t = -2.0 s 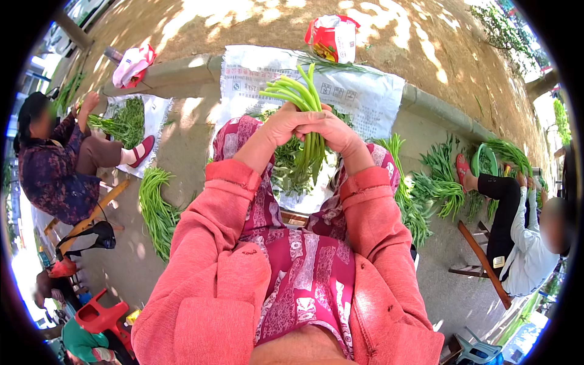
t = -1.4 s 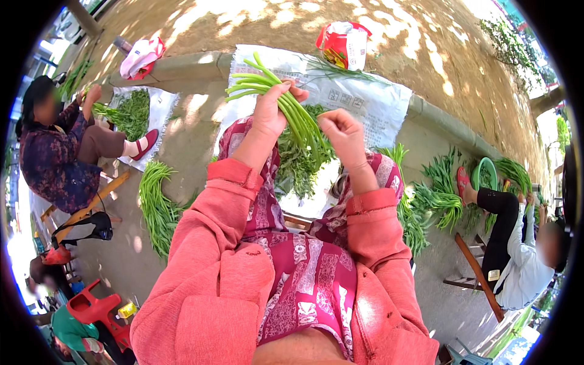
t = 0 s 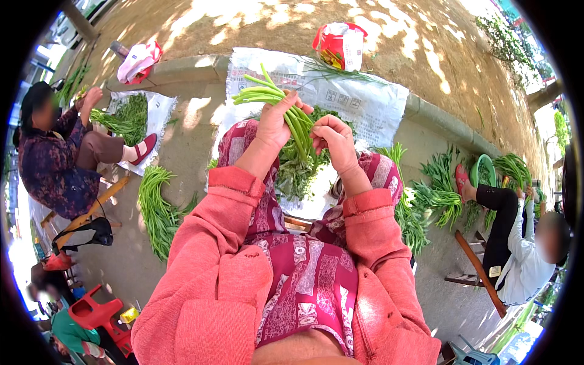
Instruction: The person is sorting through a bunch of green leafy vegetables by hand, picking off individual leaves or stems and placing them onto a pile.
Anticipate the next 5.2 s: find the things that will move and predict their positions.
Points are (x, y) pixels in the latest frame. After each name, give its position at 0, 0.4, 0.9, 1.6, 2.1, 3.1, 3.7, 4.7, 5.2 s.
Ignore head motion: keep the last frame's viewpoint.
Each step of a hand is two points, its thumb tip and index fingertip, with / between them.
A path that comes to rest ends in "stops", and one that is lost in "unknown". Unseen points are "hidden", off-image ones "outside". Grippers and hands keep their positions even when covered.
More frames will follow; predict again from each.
bunch of long green leafy stems: (293, 116) (297, 119) (287, 115) (301, 121) (299, 122) (300, 124) (304, 124) stops
left hand: (291, 93)/(295, 98) (298, 93)/(299, 98) (282, 84)/(283, 92) (309, 101)/(311, 98) (304, 95)/(303, 101) (309, 100)/(306, 102) (305, 96)/(304, 103) (310, 103)/(308, 102) (310, 100)/(308, 104)
right hand: (317, 128)/(315, 130) (324, 126)/(322, 128) (326, 119)/(327, 123) (320, 121)/(317, 124) (317, 134)/(319, 134) (313, 131)/(314, 128) (319, 126)/(318, 128) (315, 129)/(315, 127) (320, 127)/(322, 127)

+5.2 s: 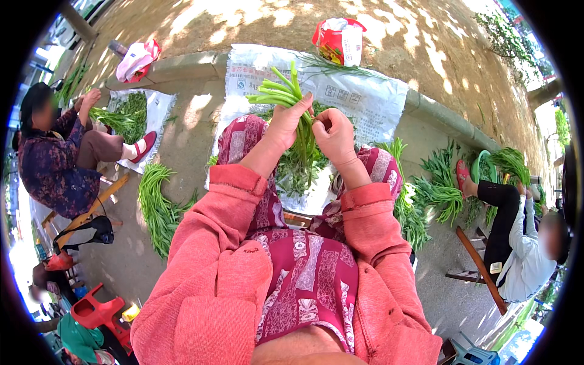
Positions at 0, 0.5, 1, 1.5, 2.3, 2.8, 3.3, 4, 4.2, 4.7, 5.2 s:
bunch of long green leafy stems: (304, 120) (295, 115) (297, 116) (296, 119) (299, 121) (275, 105) (270, 105) (262, 109) (259, 109) (259, 111) (268, 108)
left hand: (309, 96)/(306, 100) (292, 86)/(294, 93) (302, 91)/(299, 94) (302, 91)/(297, 97) (317, 101)/(310, 104) (250, 74)/(259, 86) (222, 76)/(240, 84) (217, 77)/(226, 88) (211, 77)/(221, 87) (213, 78)/(225, 87) (254, 80)/(262, 92)
right hand: (318, 123)/(321, 122) (330, 112)/(337, 100) (309, 125)/(314, 124) (305, 125)/(306, 120) (312, 128)/(313, 127) (355, 112)/(351, 101) (348, 111)/(346, 102) (320, 136)/(319, 126) (327, 128)/(324, 124) (316, 136)/(317, 130) (307, 128)/(309, 121)

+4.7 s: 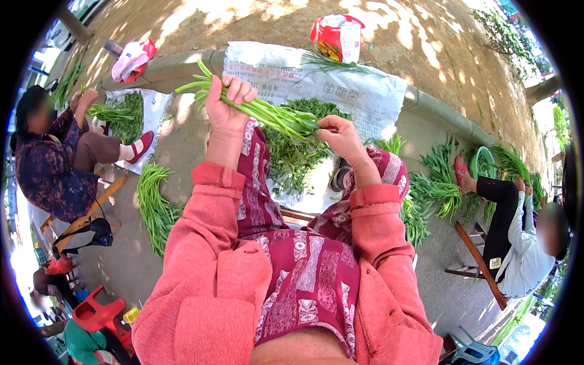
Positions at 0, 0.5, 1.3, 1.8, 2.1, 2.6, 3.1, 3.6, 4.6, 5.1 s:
bunch of long green leafy stems: (259, 109) (269, 107) (274, 109) (259, 108) stops
left hand: (212, 76)/(224, 85) (254, 77)/(262, 90) (257, 76)/(263, 90) (219, 74)/(230, 86) (220, 74)/(230, 86) (219, 75)/(230, 88) (214, 75)/(226, 88) (216, 76)/(228, 88) stops
right hand: (317, 134)/(317, 127) (308, 126)/(310, 119) (320, 121)/(308, 115) (329, 125)/(317, 124) (326, 136)/(316, 128) (334, 132)/(329, 122) (307, 132)/(309, 125) (314, 128)/(313, 128) (307, 131)/(306, 125) (324, 130)/(322, 126)

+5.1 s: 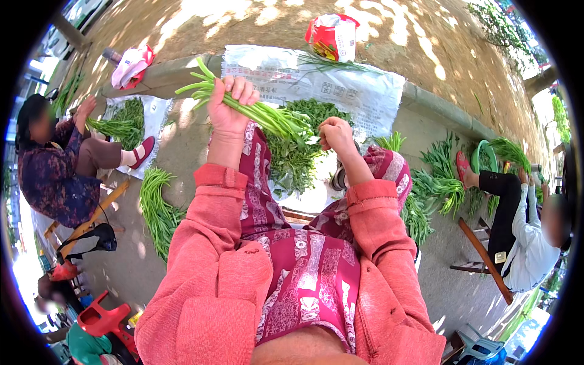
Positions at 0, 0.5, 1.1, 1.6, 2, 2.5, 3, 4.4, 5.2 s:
bunch of long green leafy stems: (256, 111) (255, 112) (256, 112) (257, 113) (257, 113) (255, 112) (261, 110) (258, 102) (311, 117)
right hand: (321, 129)/(318, 125) (304, 133)/(303, 131) (307, 132)/(306, 132) (322, 120)/(325, 125) (300, 138)/(299, 130) (310, 127)/(308, 129) (327, 123)/(326, 119) (347, 109)/(345, 105) (302, 143)/(305, 110)

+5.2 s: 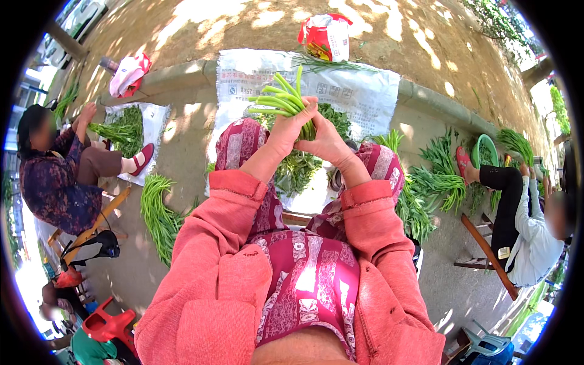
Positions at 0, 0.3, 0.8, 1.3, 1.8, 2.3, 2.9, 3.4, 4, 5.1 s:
bunch of long green leafy stems: (305, 119) (309, 123) (355, 137) (369, 146) (367, 141) (370, 142) (370, 142) (371, 140) (365, 136) (319, 132)
left hand: (311, 103)/(313, 102) (321, 112)/(325, 110) (306, 98)/(315, 110) (310, 115)/(311, 123) (308, 128)/(306, 129) (317, 144)/(316, 141) (308, 150)/(306, 147) (302, 142)/(301, 143) (294, 126)/(290, 111) (262, 109)/(263, 101)
right hand: (296, 144)/(298, 112) (299, 141)/(292, 124) (368, 98)/(365, 103) (413, 110)/(405, 111) (403, 105)/(397, 109) (404, 108)/(398, 111) (411, 110)/(404, 112) (410, 108)/(405, 112) (381, 111)/(376, 112) (310, 145)/(308, 144)

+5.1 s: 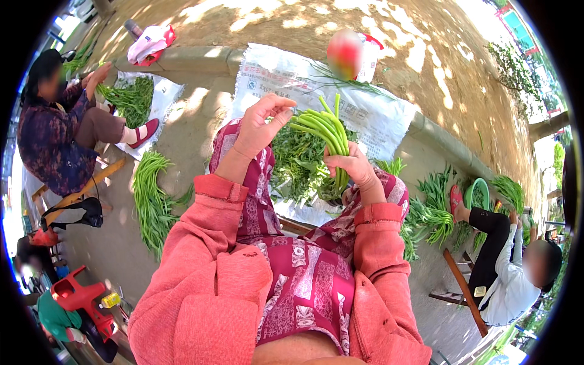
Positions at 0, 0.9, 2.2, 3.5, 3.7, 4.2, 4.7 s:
bunch of long green leafy stems: (339, 149) (337, 150) (366, 159) (344, 155) stops
left hand: (291, 114)/(294, 105) (292, 127)/(293, 123) (281, 108)/(279, 107) (299, 130)/(299, 125) (299, 130)/(299, 126) (298, 133)/(296, 131) (298, 129)/(294, 130)
right hand: (328, 159)/(326, 157) (324, 159)/(324, 156) (355, 142)/(353, 145) (333, 144)/(329, 150) (331, 143)/(328, 149) (329, 148)/(329, 153) (327, 150)/(327, 154)

